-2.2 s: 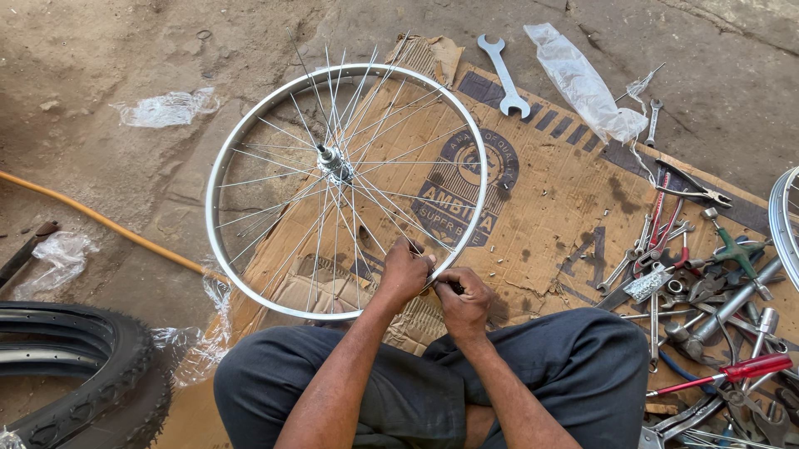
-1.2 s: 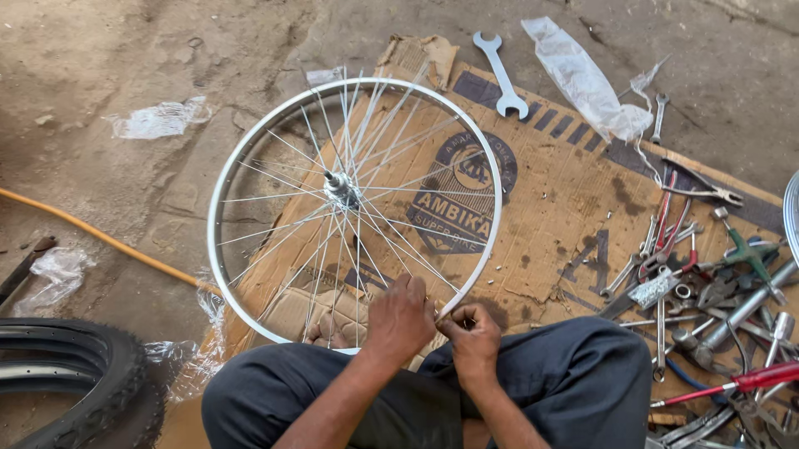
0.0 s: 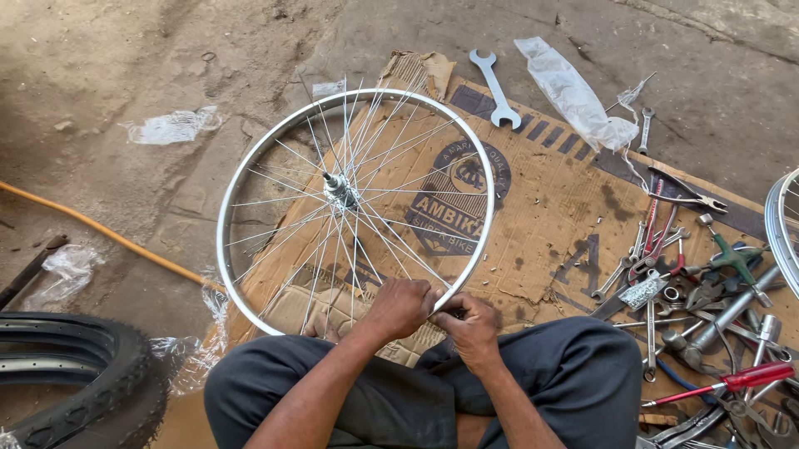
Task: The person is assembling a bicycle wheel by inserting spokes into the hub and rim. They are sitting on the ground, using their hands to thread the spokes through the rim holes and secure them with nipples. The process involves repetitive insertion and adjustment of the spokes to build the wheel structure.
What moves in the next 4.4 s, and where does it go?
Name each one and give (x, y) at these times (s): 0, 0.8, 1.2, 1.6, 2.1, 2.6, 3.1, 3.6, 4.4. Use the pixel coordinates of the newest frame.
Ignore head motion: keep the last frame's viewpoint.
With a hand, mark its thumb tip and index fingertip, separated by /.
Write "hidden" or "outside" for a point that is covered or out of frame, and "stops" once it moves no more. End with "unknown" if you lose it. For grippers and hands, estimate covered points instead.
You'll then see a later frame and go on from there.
left hand: (438, 292)/(423, 301) (433, 286)/(424, 287) (436, 282)/(431, 284) (437, 284)/(433, 284) (433, 284)/(434, 282) (437, 283)/(427, 288) (444, 284)/(441, 283) (443, 284)/(430, 293) (441, 292)/(435, 294)
right hand: (432, 315)/(437, 308) (436, 310)/(443, 303) (440, 302)/(446, 296) (443, 304)/(449, 297) (444, 299)/(446, 294) (441, 303)/(445, 297) (441, 305)/(446, 298) (491, 285)/(487, 278) (474, 289)/(472, 285)

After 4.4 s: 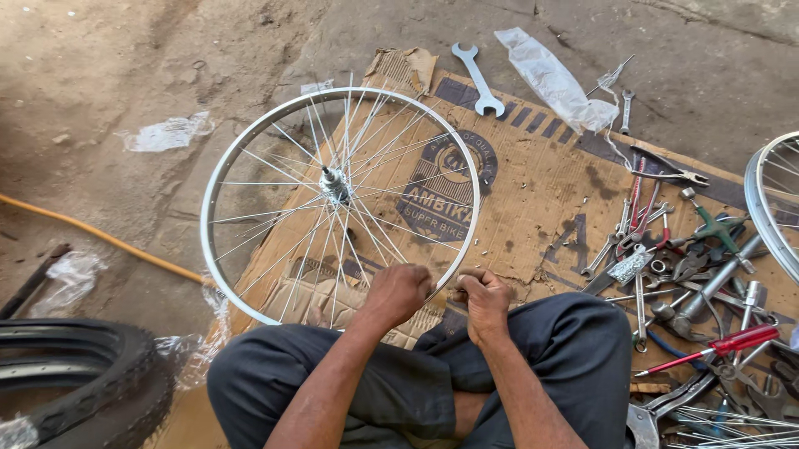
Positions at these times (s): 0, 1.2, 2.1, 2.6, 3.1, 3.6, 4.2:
left hand: (430, 279)/(425, 282) (442, 252)/(436, 257) (431, 286)/(426, 290) (426, 280)/(424, 288) stops
right hand: (463, 276)/(460, 272) (453, 272)/(457, 266) (439, 298)/(442, 298) (434, 297)/(440, 297) (443, 293)/(451, 292) (439, 295)/(446, 294) (433, 298)/(437, 298)

